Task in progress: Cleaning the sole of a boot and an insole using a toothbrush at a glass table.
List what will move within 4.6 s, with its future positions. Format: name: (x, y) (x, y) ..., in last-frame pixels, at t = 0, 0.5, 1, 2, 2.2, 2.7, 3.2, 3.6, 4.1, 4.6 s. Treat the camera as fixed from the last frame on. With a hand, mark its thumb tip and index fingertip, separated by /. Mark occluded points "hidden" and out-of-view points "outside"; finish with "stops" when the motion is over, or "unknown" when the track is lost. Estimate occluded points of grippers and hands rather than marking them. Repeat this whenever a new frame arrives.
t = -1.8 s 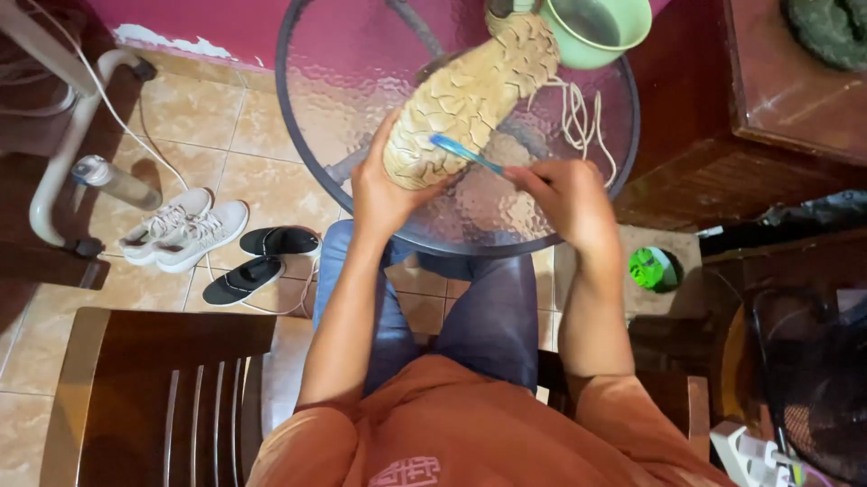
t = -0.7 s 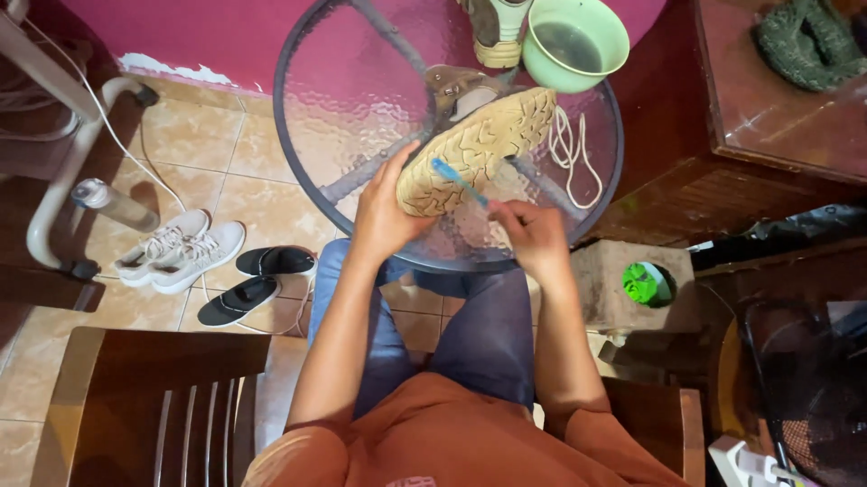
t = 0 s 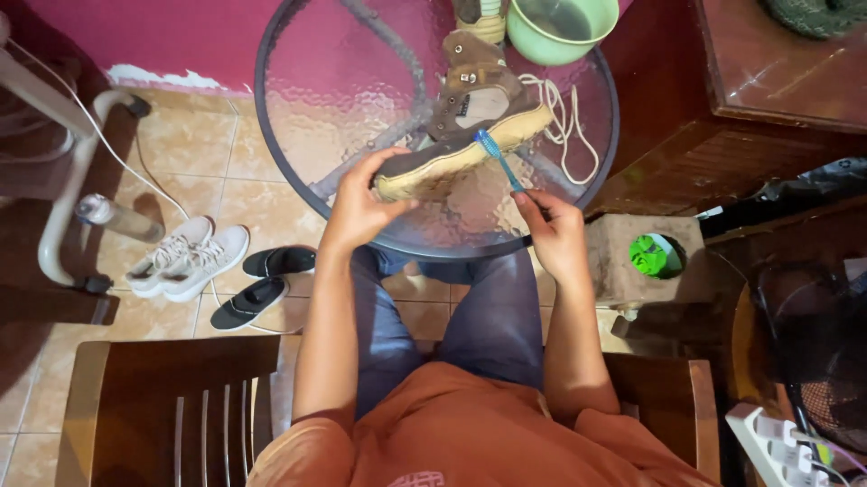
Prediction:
brown boot with tan sole: (467, 133) (430, 110) (435, 108) (435, 115) (427, 117) (428, 116) (417, 113) (421, 112) stops
blue toothbrush: (504, 165) (447, 166) (441, 168) (442, 171) (415, 181) (395, 182) (400, 168) (426, 177) (487, 125) (469, 142)
left hand: (415, 207)/(407, 151) (396, 182)/(370, 130) (379, 173)/(370, 131) (395, 177)/(367, 136) (390, 177)/(356, 137) (389, 177)/(362, 140) (386, 173)/(349, 134) (391, 174)/(352, 134) (388, 171)/(351, 130) (386, 168)/(349, 124)
right hand: (519, 199)/(514, 197) (470, 201)/(464, 179) (462, 205)/(459, 185) (463, 210)/(454, 185) (444, 214)/(433, 194) (427, 195)/(412, 180) (430, 191)/(421, 172) (451, 207)/(446, 191) (502, 162)/(498, 142) (489, 176)/(481, 170)

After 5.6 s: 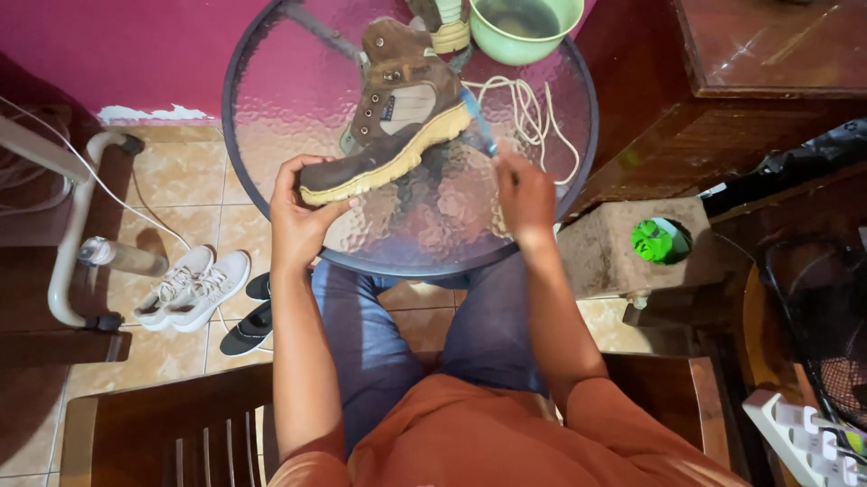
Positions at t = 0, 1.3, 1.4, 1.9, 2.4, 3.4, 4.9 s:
brown boot with tan sole: (390, 135) (391, 138) (392, 138) (375, 137) (367, 134) (368, 140) (361, 129)
blue toothbrush: (484, 129) (422, 182) (397, 202) (389, 202) (410, 174) (381, 173) (377, 148)
left hand: (358, 199)/(316, 159) (355, 203)/(315, 168) (354, 202)/(314, 168) (350, 197)/(308, 172) (348, 197)/(298, 165) (332, 183)/(292, 145) (305, 166)/(290, 150)
right hand: (495, 164)/(493, 157) (443, 212)/(435, 192) (426, 234)/(413, 214) (415, 231)/(404, 211) (441, 213)/(432, 198) (405, 216)/(397, 189) (403, 196)/(391, 165)

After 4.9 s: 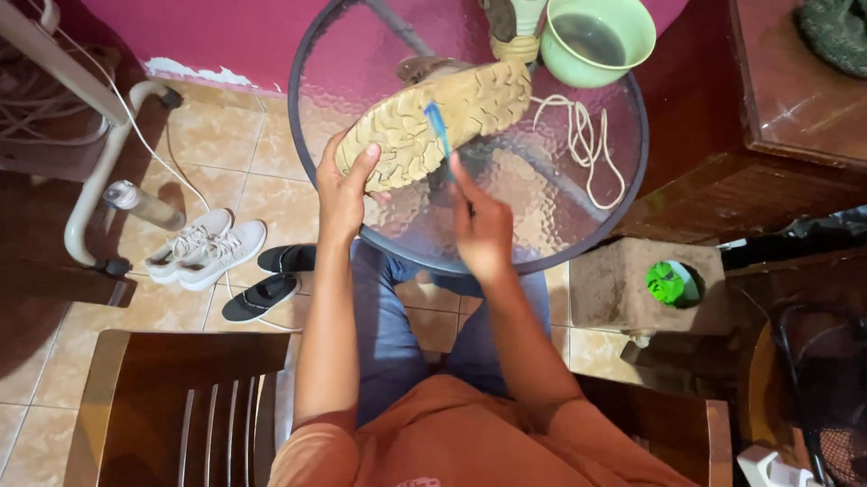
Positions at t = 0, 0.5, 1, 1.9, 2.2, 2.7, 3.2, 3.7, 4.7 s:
blue toothbrush: (444, 143) (432, 129) (487, 99) (453, 116) (454, 126) (481, 118) (490, 115) (471, 131) (440, 143)
right hand: (458, 193)/(455, 162) (455, 177)/(441, 144) (493, 143)/(492, 111) (463, 160)/(461, 129) (466, 177)/(458, 143) (494, 162)/(488, 128) (501, 163)/(497, 131) (480, 194)/(476, 161) (458, 194)/(450, 161)

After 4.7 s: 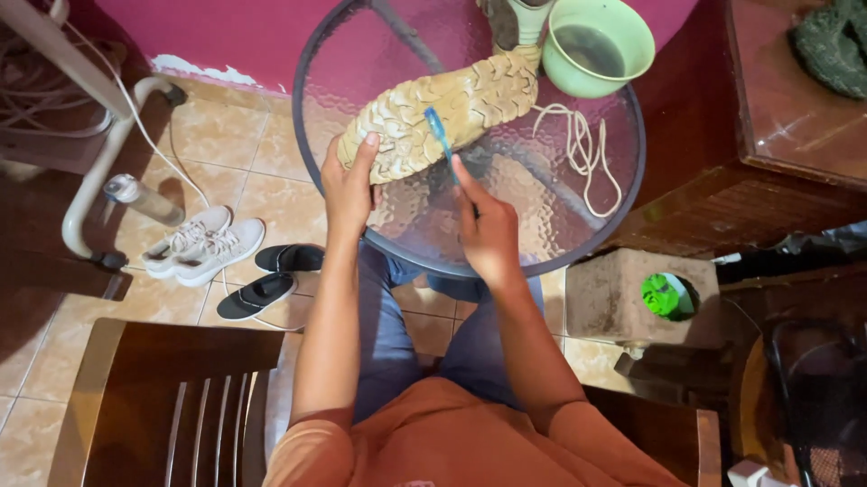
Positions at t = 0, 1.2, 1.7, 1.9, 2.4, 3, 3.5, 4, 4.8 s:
blue toothbrush: (446, 146) (415, 178) (427, 176) (447, 138) (447, 146) (435, 184) (432, 182) (446, 165) (467, 146)
right hand: (462, 196)/(454, 163) (441, 226)/(427, 194) (457, 221)/(439, 188) (469, 194)/(456, 153) (464, 199)/(452, 160) (454, 228)/(445, 195) (450, 226)/(442, 193) (466, 219)/(456, 184) (485, 195)/(473, 160)

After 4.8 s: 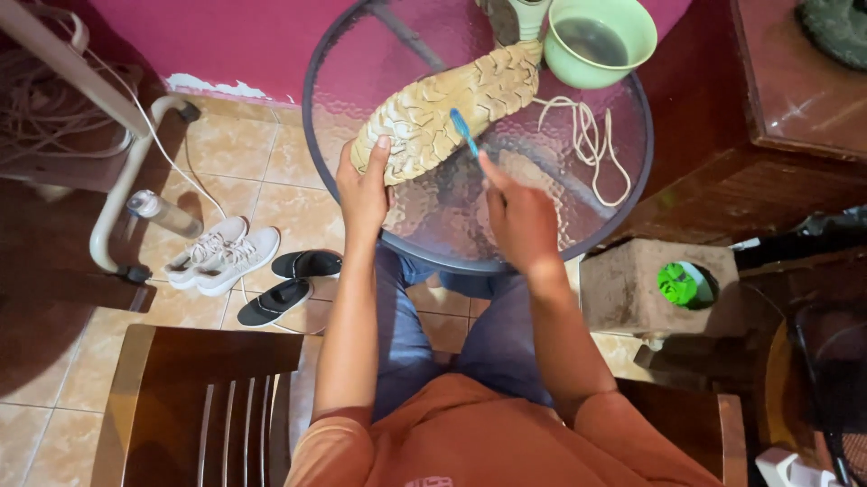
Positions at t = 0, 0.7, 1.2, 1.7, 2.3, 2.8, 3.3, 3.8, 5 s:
blue toothbrush: (470, 142) (519, 119) (530, 107) (513, 112) (511, 122) (510, 123) (516, 110) (520, 113) (522, 121)
left hand: (375, 137)/(371, 139) (382, 136)/(377, 136) (387, 140)/(382, 137) (387, 139)/(380, 138) (391, 142)/(382, 134) (391, 142)/(381, 135) (392, 143)/(383, 134) (389, 140)/(380, 134) (382, 131)/(380, 138)
right hand: (490, 189)/(477, 156) (532, 169)/(526, 138) (538, 146)/(535, 119) (522, 163)/(518, 128) (519, 167)/(515, 133) (518, 167)/(515, 133) (527, 163)/(524, 126) (530, 163)/(527, 127) (534, 168)/(529, 134)

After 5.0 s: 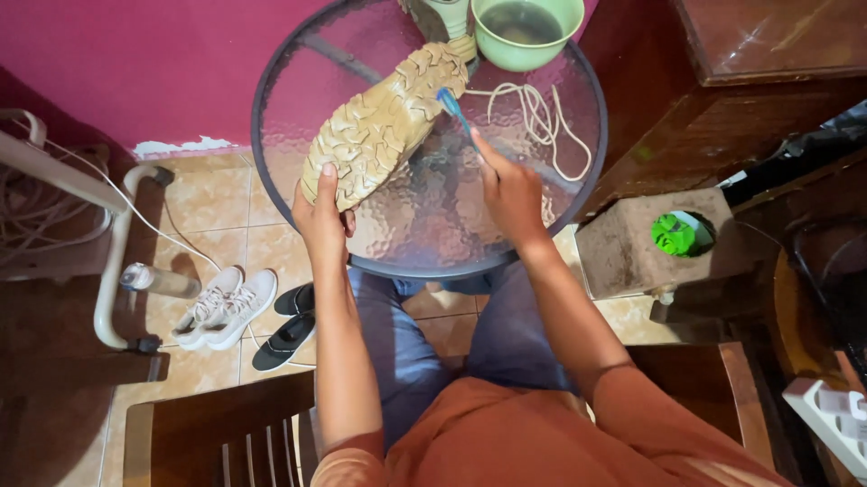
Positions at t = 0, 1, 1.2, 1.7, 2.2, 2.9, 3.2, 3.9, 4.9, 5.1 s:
brown boot with tan sole: (383, 126) (386, 129) (382, 127) (386, 129) (399, 136) (403, 146) (404, 149) (409, 149) stops
blue toothbrush: (463, 123) (477, 97) (475, 89) (497, 100) (523, 87) (565, 7) (570, 45) (578, 51) (586, 50) (592, 51)
left hand: (327, 166)/(330, 173) (331, 169)/(331, 172) (326, 169)/(330, 172) (329, 170)/(332, 172) (342, 173)/(330, 165) (376, 193)/(334, 164) (359, 187)/(335, 167) (365, 197)/(340, 169) stops
right hand: (487, 166)/(473, 135) (498, 135)/(486, 107) (498, 135)/(485, 105) (515, 143)/(505, 113) (525, 116)/(525, 88) (587, 20)/(584, 14) (587, 50)/(577, 43) (597, 61)/(588, 48) (604, 67)/(596, 52) (611, 64)/(604, 53)

